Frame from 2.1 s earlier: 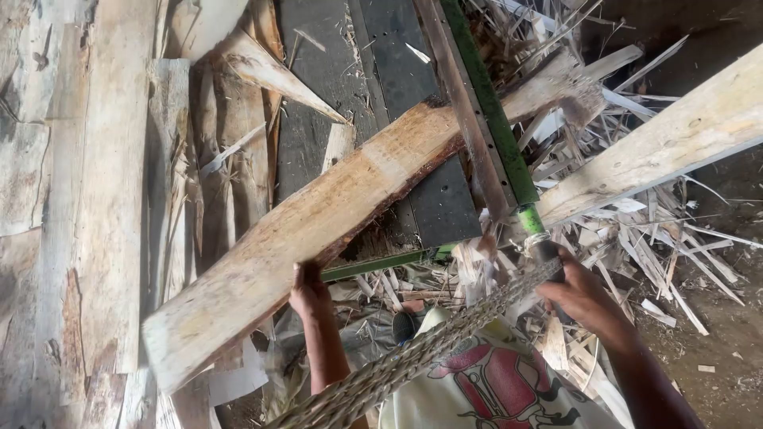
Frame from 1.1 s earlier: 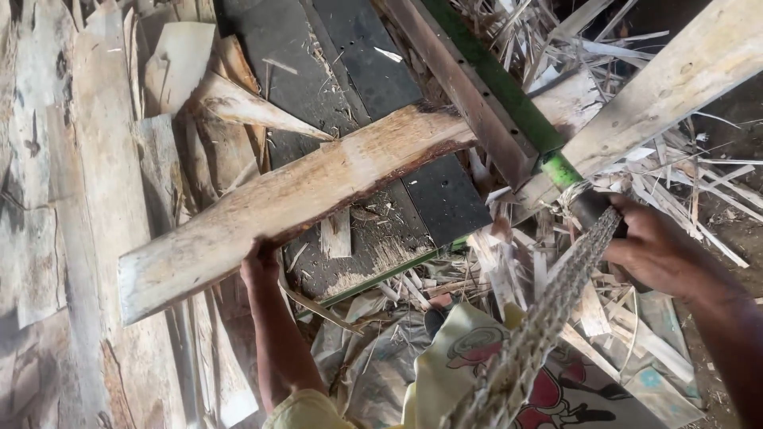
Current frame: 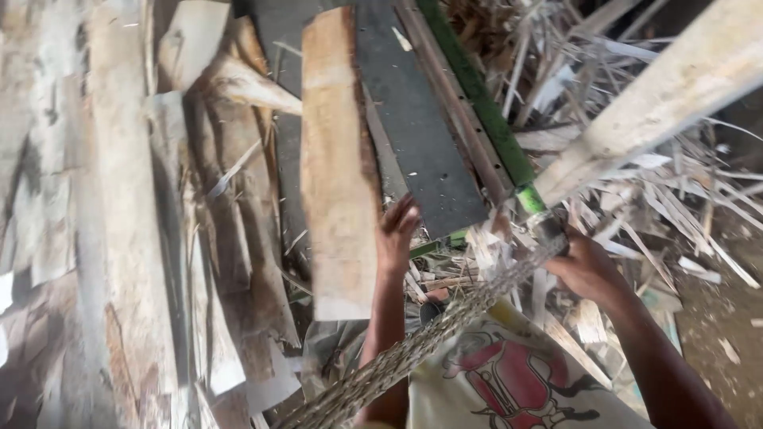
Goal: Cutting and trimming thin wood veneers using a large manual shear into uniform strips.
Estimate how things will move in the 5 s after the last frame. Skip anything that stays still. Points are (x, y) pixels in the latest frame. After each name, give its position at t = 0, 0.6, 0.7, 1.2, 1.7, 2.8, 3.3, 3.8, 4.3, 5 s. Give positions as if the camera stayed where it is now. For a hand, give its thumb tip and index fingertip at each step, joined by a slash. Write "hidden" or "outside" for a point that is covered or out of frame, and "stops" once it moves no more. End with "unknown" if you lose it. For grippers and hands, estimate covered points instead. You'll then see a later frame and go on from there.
green shear blade lever: (479, 113) (478, 106) (477, 104) (476, 99) (471, 104) (463, 138) (482, 116) (483, 109) (467, 105) (478, 114)
long veneer strip: (340, 167) (347, 169) (346, 168) (408, 147) (406, 103) (398, 124) (367, 138) (361, 134) (379, 115) (404, 114)
left hand: (409, 210)/(408, 196) (341, 279)/(323, 278) (350, 281)/(351, 284) (425, 242)/(426, 238) (429, 197)/(427, 197) (433, 207)/(432, 202) (413, 237)/(374, 232) (420, 234)/(405, 215) (405, 233)/(404, 222) (436, 219)/(410, 195)
right hand: (535, 258)/(541, 244) (542, 256)/(552, 234) (541, 258)/(552, 233) (538, 254)/(545, 225) (549, 252)/(554, 221) (520, 263)/(537, 246) (546, 255)/(559, 228) (542, 255)/(552, 232) (532, 252)/(543, 228) (553, 251)/(558, 222)

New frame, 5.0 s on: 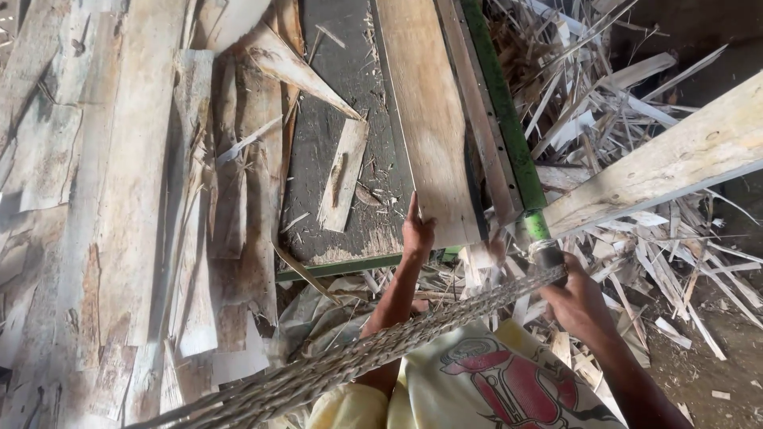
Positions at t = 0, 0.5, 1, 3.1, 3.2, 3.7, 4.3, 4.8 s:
green shear blade lever: (501, 131) (509, 132) (510, 127) hidden hidden (491, 137) (493, 102) (493, 102)
long veneer strip: (429, 113) (443, 114) (442, 106) hidden outside hidden hidden hidden
left hand: (433, 223)/(413, 193) (441, 215)/(423, 185) (443, 209)/(425, 178) (226, 294)/(212, 279) (354, 276)/(343, 252) (459, 251)/(459, 243) (421, 190)/(400, 177) (426, 192)/(402, 178)

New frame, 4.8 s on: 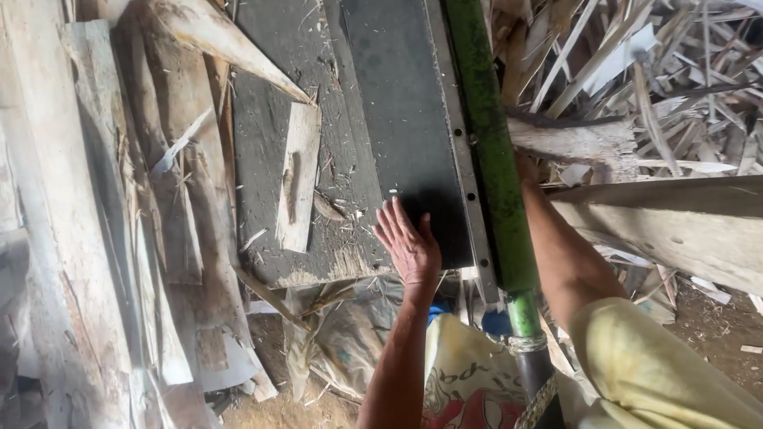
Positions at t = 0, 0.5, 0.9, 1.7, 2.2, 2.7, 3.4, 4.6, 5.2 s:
green shear blade lever: (489, 167) (489, 167) (489, 167) (489, 167) (522, 162) (509, 167) (512, 147) (523, 149) (502, 164)
short veneer piece with jagged end: (575, 139) (607, 138) outside (248, 350) (404, 212) (421, 173) (421, 181) (379, 267) (420, 208)
left hand: (424, 214)/(392, 198) (437, 213)/(404, 194) (440, 212)/(408, 191) (399, 209)/(394, 186) (444, 211)/(434, 199) (451, 175)/(445, 171) (454, 186)/(442, 173) (407, 199)/(406, 193) (454, 183)/(430, 147)
right hand: (518, 133)/(502, 136) (532, 137)/(535, 141) (619, 99)/(624, 97) (517, 212)/(526, 172) (563, 401)/(573, 344) (534, 359)/(556, 330) (525, 324)/(547, 304) (550, 358)/(570, 326) (524, 345)/(545, 324)

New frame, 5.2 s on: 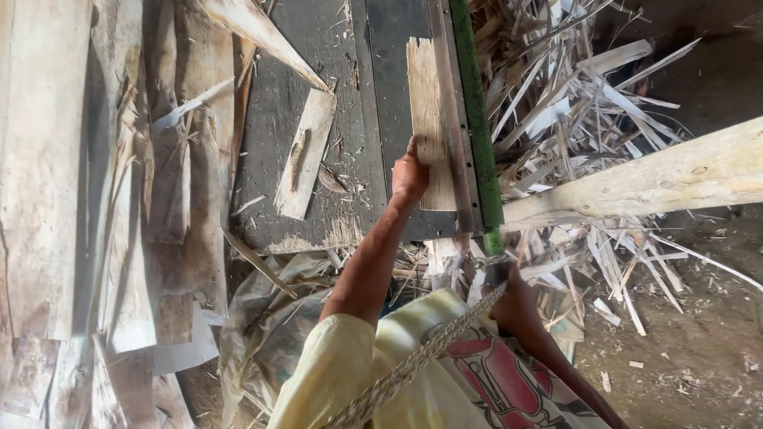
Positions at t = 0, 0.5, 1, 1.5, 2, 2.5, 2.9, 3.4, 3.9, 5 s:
green shear blade lever: (473, 137) (482, 131) (465, 140) (470, 123) (473, 122) (475, 127) (490, 111) hidden hidden hidden
short veneer piece with jagged end: (429, 125) (431, 121) (395, 131) (374, 154) (368, 136) (359, 163) (397, 229) hidden hidden hidden
brown-stained pointed veneer scrap: hidden hidden hidden hidden hidden hidden hidden outside outside (20, 358)
left hand: (427, 166)/(411, 135) (430, 167)/(412, 137) (401, 174)/(384, 149) (311, 160)/(328, 157) (313, 126)/(331, 125) (319, 184)/(323, 182) (381, 282)/(382, 269) (129, 363)/(95, 353) (301, 344)/(300, 337) (49, 356)/(33, 359)
right hand: (484, 287)/(500, 270) (494, 289)/(505, 277) (475, 285)/(488, 271) (482, 281)/(500, 256) (488, 277)/(502, 264) (488, 277)/(499, 266) (512, 282)/(524, 285) (513, 216)/(521, 229) (440, 286)/(442, 285) (125, 362)/(130, 344)

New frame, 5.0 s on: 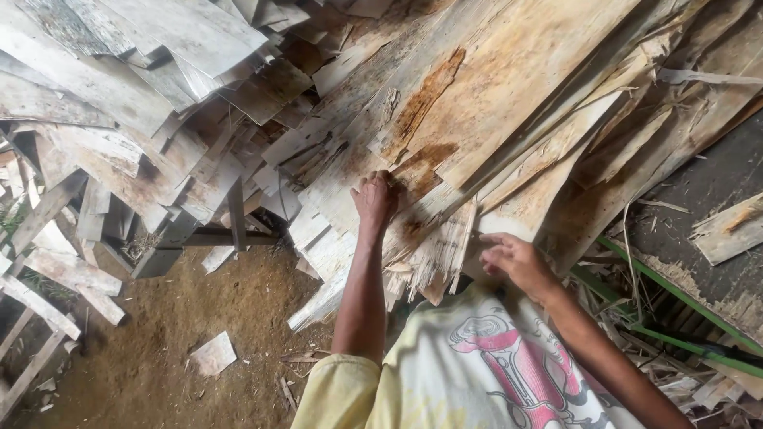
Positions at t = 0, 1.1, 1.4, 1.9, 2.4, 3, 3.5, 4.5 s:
brown-stained pointed veneer scrap: (415, 173) (352, 160) (421, 120) (417, 131) (527, 153) hidden hidden hidden
small rectangular veneer piece: (732, 229) (732, 229) (732, 229) (732, 229) (732, 229) (732, 229) (745, 210) (750, 186)
long wide veneer sheet: (536, 72) (556, 77) (553, 119) (516, 117) (548, 78) (542, 101) (537, 88) (537, 88)
left hand: (401, 181)/(383, 171) (353, 193)/(351, 193) (406, 143)/(396, 139) (396, 157)/(389, 152) (483, 197)/(477, 193) (525, 227)/(520, 194) (565, 170)/(557, 137) (564, 134)/(533, 111)
right hand: (487, 252)/(483, 237) (545, 137)/(579, 141) (530, 206)/(535, 205) (512, 216)/(518, 210) (491, 212)/(502, 201) outside (666, 241)/(740, 247) (704, 248)/outside

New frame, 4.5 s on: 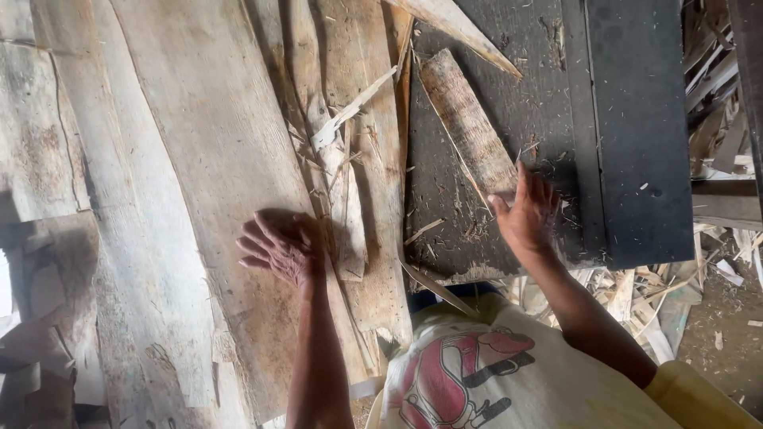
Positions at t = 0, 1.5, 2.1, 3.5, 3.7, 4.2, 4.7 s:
small rectangular veneer piece: (470, 129) outside stops
long wide veneer sheet: (221, 149) (221, 149) (221, 149) (256, 181) stops
triangular veneer scrap: (453, 24) (453, 24) outside (356, 21) stops
left hand: (296, 215)/(251, 217) (291, 230)/(244, 227) (295, 223)/(249, 221) (265, 367)/(227, 388) (268, 367)/(232, 382) (268, 385)/(226, 392) (277, 402)/(270, 392)
right hand: (491, 199)/(523, 161) (272, 185)/(257, 160) (452, 48)/(463, 20) (349, 338)/(347, 291) (345, 351)/(347, 303) (344, 349)/(342, 303) (356, 378)/(352, 332)

